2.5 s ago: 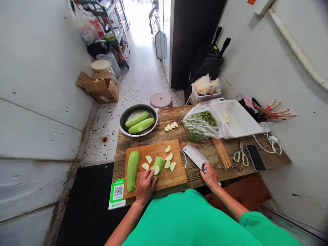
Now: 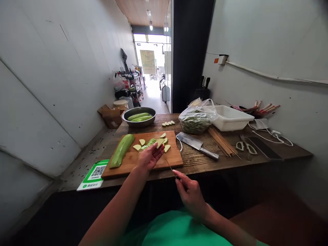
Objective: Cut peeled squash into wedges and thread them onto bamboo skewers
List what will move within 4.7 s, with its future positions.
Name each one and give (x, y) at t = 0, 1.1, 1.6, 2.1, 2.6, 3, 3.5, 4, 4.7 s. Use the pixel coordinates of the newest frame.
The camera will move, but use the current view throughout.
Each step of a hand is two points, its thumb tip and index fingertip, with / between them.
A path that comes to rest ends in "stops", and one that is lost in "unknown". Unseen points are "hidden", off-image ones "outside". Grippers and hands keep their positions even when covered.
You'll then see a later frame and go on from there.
bamboo skewer: (170, 167) (173, 160) (173, 162) (174, 164) (174, 166) (174, 166) (176, 169) hidden hidden
half-moon squash slice: (160, 143) (164, 146) (164, 148) (165, 150) (166, 151) (166, 153) (170, 155) (171, 158) (172, 160)
left hand: (157, 145)/(158, 144) (162, 148)/(162, 146) (162, 148)/(162, 146) (163, 150)/(163, 148) (164, 151)/(164, 150) (164, 152)/(165, 151) (169, 155)/(170, 153) (170, 158)/(170, 156) (170, 160)/(171, 159)
right hand: (177, 181)/(172, 172) (181, 173)/(176, 165) (182, 175)/(177, 167) (183, 176)/(177, 168) (183, 177)/(177, 169) (182, 177)/(176, 170) (179, 170)/(173, 161) (182, 174)/(174, 163) (182, 175)/(173, 165)

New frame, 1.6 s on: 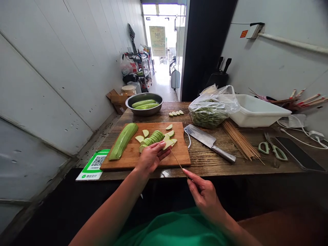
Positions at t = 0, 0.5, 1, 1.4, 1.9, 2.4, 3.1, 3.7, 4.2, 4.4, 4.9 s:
bamboo skewer: (178, 163) (179, 166) (179, 168) (179, 169) (181, 174) hidden hidden hidden hidden hidden (182, 175)
half-moon squash slice: (168, 143) (169, 146) (170, 149) (170, 150) (174, 155) (176, 159) (176, 162) stops
left hand: (165, 144)/(166, 142) (167, 146)/(167, 144) (168, 148)/(168, 146) (168, 150)/(168, 148) (173, 154)/(174, 152) (174, 159)/(175, 156) (174, 162)/(176, 159) (173, 161)/(176, 159) (176, 162)/(178, 160) stops
right hand: (189, 181)/(182, 169) (189, 184)/(182, 171) (189, 186)/(182, 173) (189, 186)/(181, 173) (185, 176)/(178, 163) (189, 182)/(179, 165) (188, 183)/(178, 168) (187, 183)/(176, 166) (187, 181)/(176, 167) (186, 181)/(176, 168) (186, 180)/(177, 176)

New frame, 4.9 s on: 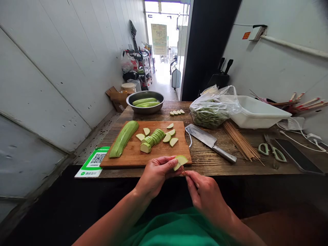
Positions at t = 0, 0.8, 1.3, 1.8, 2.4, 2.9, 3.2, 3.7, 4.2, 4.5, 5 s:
bamboo skewer: (185, 174) (181, 169) (184, 169) (192, 160) (196, 155) (182, 162) (183, 162) (185, 155) (194, 161) (197, 166) (189, 176)
half-moon squash slice: (180, 161) (176, 157) (183, 163) (192, 159) (196, 152) (184, 151) (184, 152) (190, 157) (196, 162) (198, 167) (190, 176)
half-moon squash slice: (174, 141) (174, 141) (174, 141) (174, 141) (174, 141) (174, 141) (174, 141) (174, 141) (176, 139) (175, 147) (169, 147)
left hand: (179, 161)/(181, 160) (175, 158)/(175, 155) (180, 163)/(183, 163) (171, 150)/(172, 144) (189, 145)/(189, 144) (183, 147)/(183, 145) (183, 149)/(182, 148) (188, 153)/(191, 152) (178, 142)/(175, 138) (180, 148)/(178, 144) (170, 143)/(170, 141)
right hand: (188, 178)/(180, 174) (186, 174)/(179, 174) (187, 172)/(183, 178) (195, 166)/(192, 171) (198, 160)/(195, 166) (186, 169)/(180, 171) (187, 170)/(180, 172) (188, 163)/(186, 171) (197, 166)/(194, 174) (199, 171)/(195, 178) (192, 182)/(191, 190)

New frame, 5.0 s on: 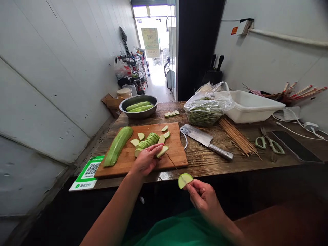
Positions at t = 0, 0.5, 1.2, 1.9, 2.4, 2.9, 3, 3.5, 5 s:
bamboo skewer: (183, 180) (183, 181) (183, 182) (183, 180) (184, 179) (185, 180) (185, 180) (185, 180) (186, 196)
half-moon squash slice: (185, 180) (184, 181) (185, 182) (184, 180) (186, 179) (187, 180) (187, 180) (186, 180) (178, 186)
half-moon squash slice: (162, 151) (164, 151) (164, 151) (167, 149) (169, 148) (170, 149) (171, 148) (172, 151) (169, 151)
left hand: (163, 147)/(163, 144) (163, 146)/(164, 144) (165, 146)/(165, 146) (166, 147)/(167, 143) (168, 148)/(168, 144) (169, 149)/(171, 145) (169, 150)/(171, 146) (171, 152)/(172, 147) (168, 154)/(169, 150)
right hand: (187, 185)/(186, 194) (187, 187)/(186, 196) (187, 189)/(188, 199) (186, 187)/(186, 195) (187, 186)/(186, 194) (188, 187)/(185, 193) (188, 187)/(185, 193) (187, 187)/(184, 193) (172, 163)/(169, 160)

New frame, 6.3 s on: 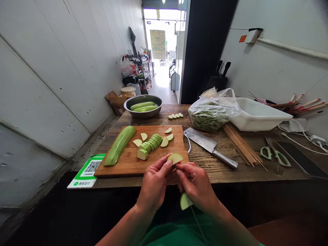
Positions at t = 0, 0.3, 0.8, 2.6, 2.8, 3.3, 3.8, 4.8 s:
bamboo skewer: (192, 208) (192, 207) (190, 205) (188, 172) (191, 174) (187, 175) (187, 170) (189, 170)
half-moon squash slice: (185, 201) (186, 199) (183, 198) (187, 172) (190, 173) (187, 174) (187, 167) (187, 163)
half-moon squash slice: (175, 158) (176, 158) (176, 159) (173, 144) (179, 145) (179, 151) (180, 150) (183, 154)
left hand: (175, 161)/(177, 155) (176, 162)/(178, 156) (174, 157)/(176, 155) (172, 141)/(172, 141) (176, 143)/(176, 145) (179, 148)/(178, 148) (180, 151)/(180, 149) (175, 146)/(177, 146)
right hand: (178, 171)/(173, 175) (178, 169)/(175, 178) (176, 170)/(176, 178) (191, 181)/(197, 194) (193, 181)/(195, 196) (190, 179)/(188, 193) (189, 173)/(186, 184) (188, 169)/(185, 178)

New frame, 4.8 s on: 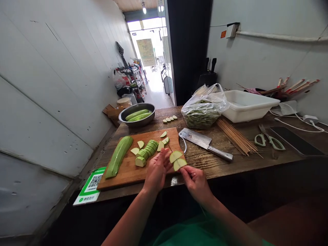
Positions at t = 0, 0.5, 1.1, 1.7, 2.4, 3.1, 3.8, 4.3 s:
bamboo skewer: (182, 171) (192, 167) (192, 167) (184, 180) (186, 181) (185, 181) (185, 182) (184, 178)
half-moon squash slice: (180, 164) (190, 163) (190, 163) (184, 178) (185, 179) (184, 178) (185, 180) (183, 176)
half-moon squash slice: (175, 156) (186, 155) (186, 156) (179, 169) (180, 170) (180, 170) (180, 171) (178, 167)
half-moon squash slice: (160, 146) (162, 145) (162, 148) (162, 152) (165, 149) stops
left hand: (166, 150)/(170, 149) (166, 148)/(159, 141) (166, 152)/(165, 148) (162, 151)/(165, 149) (161, 150)/(163, 147) (163, 149)/(164, 147) (166, 152)/(166, 149) (165, 151)/(167, 149)
right hand: (182, 169)/(180, 179) (192, 167)/(188, 171) (191, 167)/(188, 172) (186, 183)/(182, 189) (187, 185)/(184, 190) (186, 185)/(183, 191) (187, 186)/(186, 196) (185, 181)/(186, 192)

